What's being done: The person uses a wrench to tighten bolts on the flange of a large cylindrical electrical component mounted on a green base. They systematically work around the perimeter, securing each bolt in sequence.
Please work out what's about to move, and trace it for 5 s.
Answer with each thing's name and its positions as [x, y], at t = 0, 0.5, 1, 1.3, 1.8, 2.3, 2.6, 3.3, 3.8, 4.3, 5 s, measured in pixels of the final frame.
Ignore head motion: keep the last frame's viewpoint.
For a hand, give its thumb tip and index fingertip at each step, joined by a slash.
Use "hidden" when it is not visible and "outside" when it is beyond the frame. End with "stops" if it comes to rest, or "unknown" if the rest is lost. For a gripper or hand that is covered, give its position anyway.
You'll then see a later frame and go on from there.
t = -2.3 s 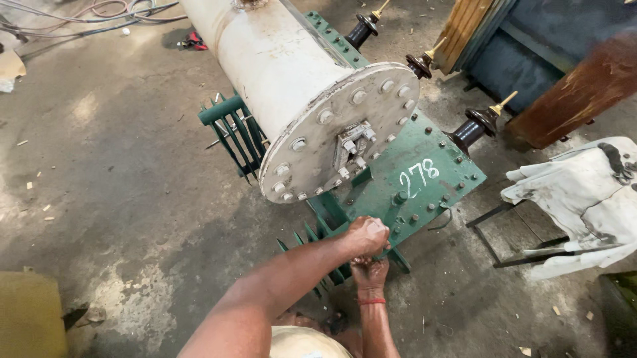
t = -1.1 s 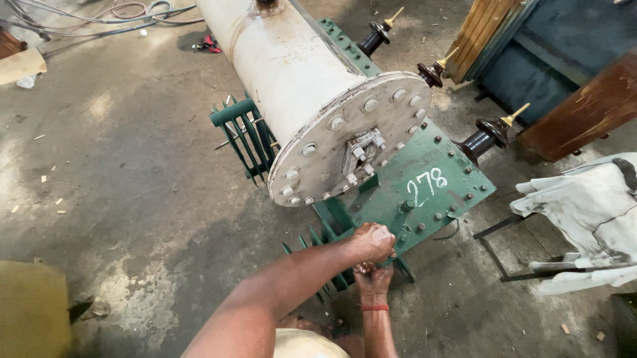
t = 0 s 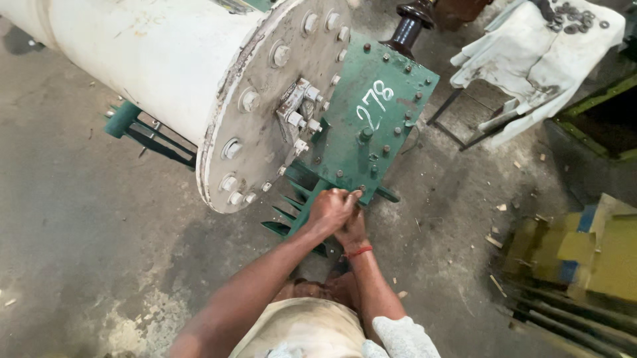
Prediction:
left hand: [358, 192]/[348, 198] [349, 184]/[339, 183] [348, 182]/[340, 184] [349, 183]/[339, 185] [349, 182]/[338, 184] [349, 184]/[339, 185] [350, 184]/[339, 185] [345, 190]/[337, 189] [348, 190]/[338, 190] [348, 190]/[337, 191] [328, 204]/[331, 217]
right hand: [354, 197]/[345, 194] [340, 185]/[334, 174] [344, 192]/[342, 179] [340, 196]/[345, 183] [344, 192]/[345, 183] [345, 194]/[347, 185] [343, 194]/[342, 188] [346, 197]/[345, 187] [346, 203]/[345, 197] [339, 202]/[342, 188] [321, 225]/[322, 216]

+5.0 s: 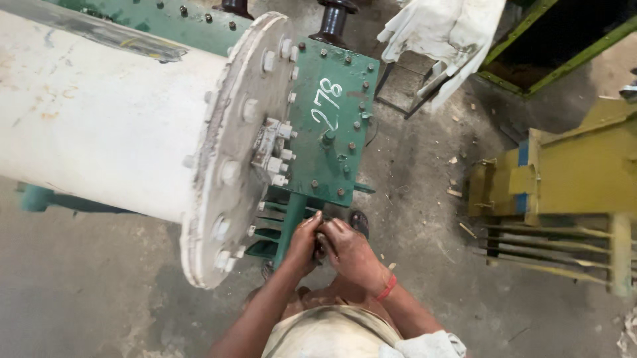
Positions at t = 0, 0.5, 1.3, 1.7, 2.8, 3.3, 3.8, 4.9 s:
left hand: [317, 212]/[323, 225] [339, 174]/[326, 191] stops
right hand: [321, 239]/[319, 229] [338, 185]/[334, 184] [329, 180]/[330, 189] [328, 172]/[329, 186] [332, 173]/[331, 182] [336, 183]/[334, 184] [336, 183]/[336, 186] [333, 180]/[340, 188]

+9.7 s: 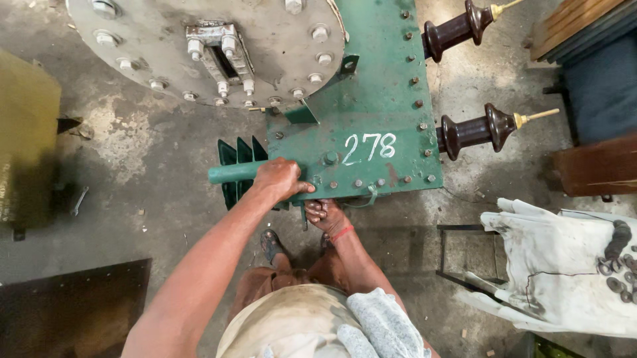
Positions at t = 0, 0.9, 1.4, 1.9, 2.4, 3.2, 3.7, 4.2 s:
handful of small metal nuts and washers: hidden [313, 244] [291, 253] hidden hidden hidden hidden hidden
left hand: [311, 191]/[291, 182] [295, 185]/[293, 214] [302, 215]/[304, 239] [335, 194]/[312, 183] [336, 198]/[314, 177] [333, 202]/[315, 180] stops
right hand: [317, 188]/[310, 193] [330, 209]/[324, 217] [296, 246]/[299, 239] [331, 197]/[329, 195] [333, 199]/[334, 198] [329, 204]/[327, 195] [329, 196]/[325, 189] [330, 195]/[331, 193]

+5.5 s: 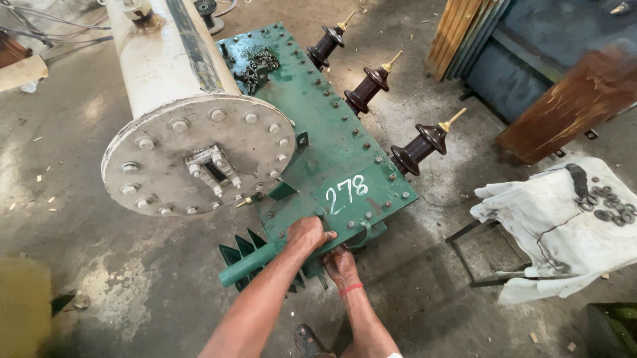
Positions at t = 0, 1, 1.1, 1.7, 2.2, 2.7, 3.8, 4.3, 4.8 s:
left hand: [337, 237]/[316, 229] [337, 237]/[332, 239] [338, 237]/[334, 239] [337, 234]/[331, 236] [339, 240]/[334, 239] [332, 254]/[340, 256] [355, 210]/[340, 216] stops
right hand: [332, 240]/[331, 233] [339, 243]/[333, 240] [338, 243]/[334, 242] [335, 241]/[327, 238] [336, 243]/[328, 240] [343, 274]/[339, 271] [359, 217]/[349, 217] stops

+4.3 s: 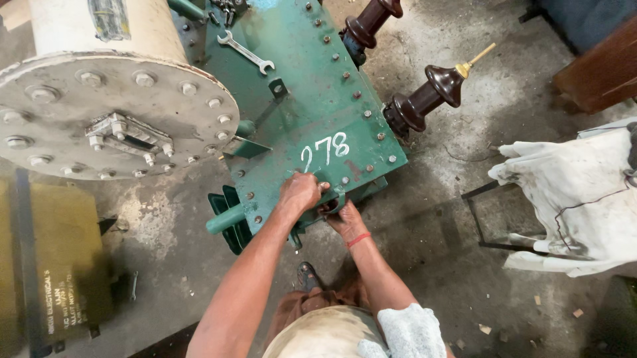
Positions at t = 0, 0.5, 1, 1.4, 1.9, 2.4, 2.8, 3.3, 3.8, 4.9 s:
left hand: [328, 185]/[314, 188] [328, 187]/[313, 189] [329, 189]/[314, 189] [329, 193]/[312, 192] [328, 194]/[321, 197] stops
right hand: [336, 187]/[328, 186] [335, 191]/[327, 187] [335, 194]/[329, 191] [333, 195]/[328, 192] [333, 196]/[326, 193] [328, 197]/[324, 194] [331, 195]/[324, 192] stops

